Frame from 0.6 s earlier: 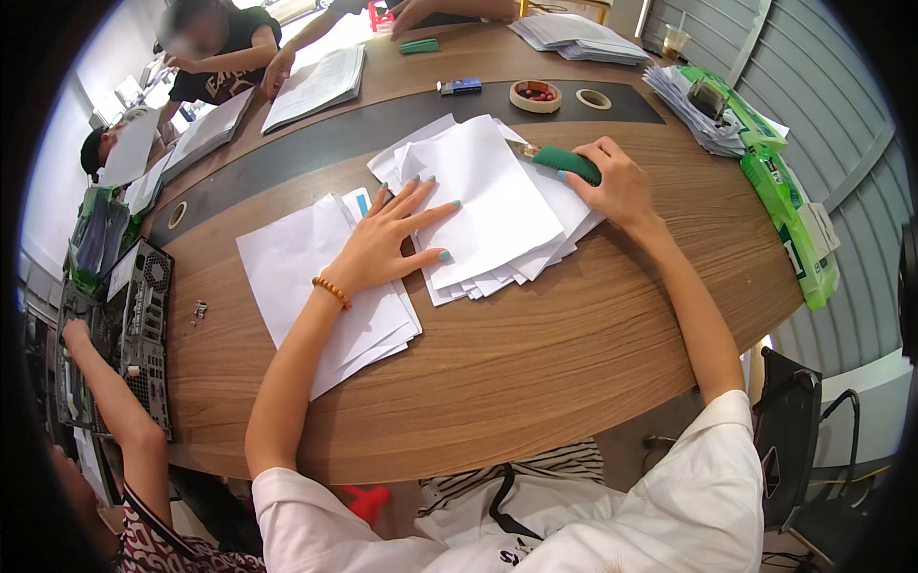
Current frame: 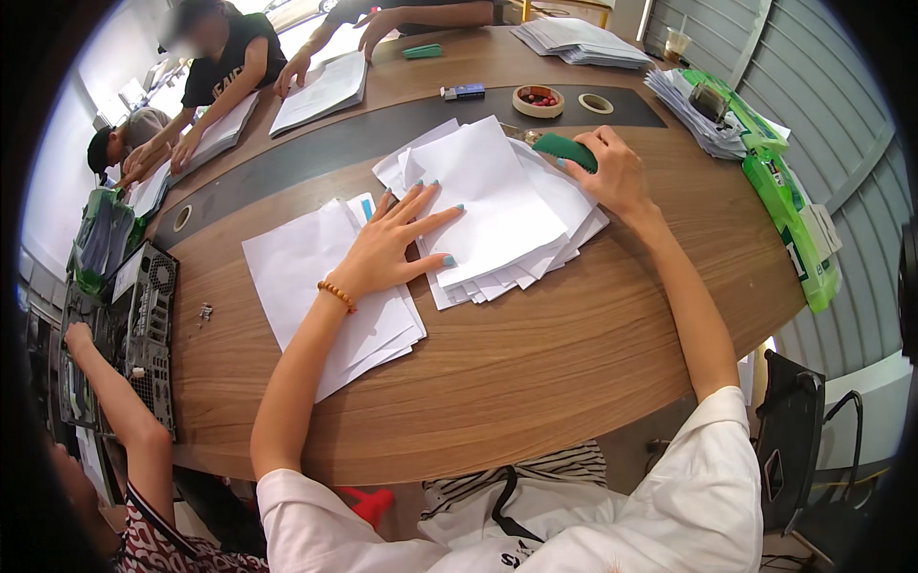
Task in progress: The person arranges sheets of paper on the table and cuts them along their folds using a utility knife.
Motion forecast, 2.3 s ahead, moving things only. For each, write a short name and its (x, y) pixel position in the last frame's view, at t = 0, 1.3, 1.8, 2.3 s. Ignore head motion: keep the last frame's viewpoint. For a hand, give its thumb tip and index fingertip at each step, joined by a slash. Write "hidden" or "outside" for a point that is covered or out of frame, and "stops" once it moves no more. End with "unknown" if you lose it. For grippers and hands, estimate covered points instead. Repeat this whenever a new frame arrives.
green utility knife: (558, 148) (532, 146) (555, 72) (376, 195)
white paper sheet: hidden (485, 200) (459, 130) (349, 279)
right hand: (571, 162)/(578, 143) (528, 180)/(536, 161) (533, 130)/(543, 112) (385, 241)/(392, 226)

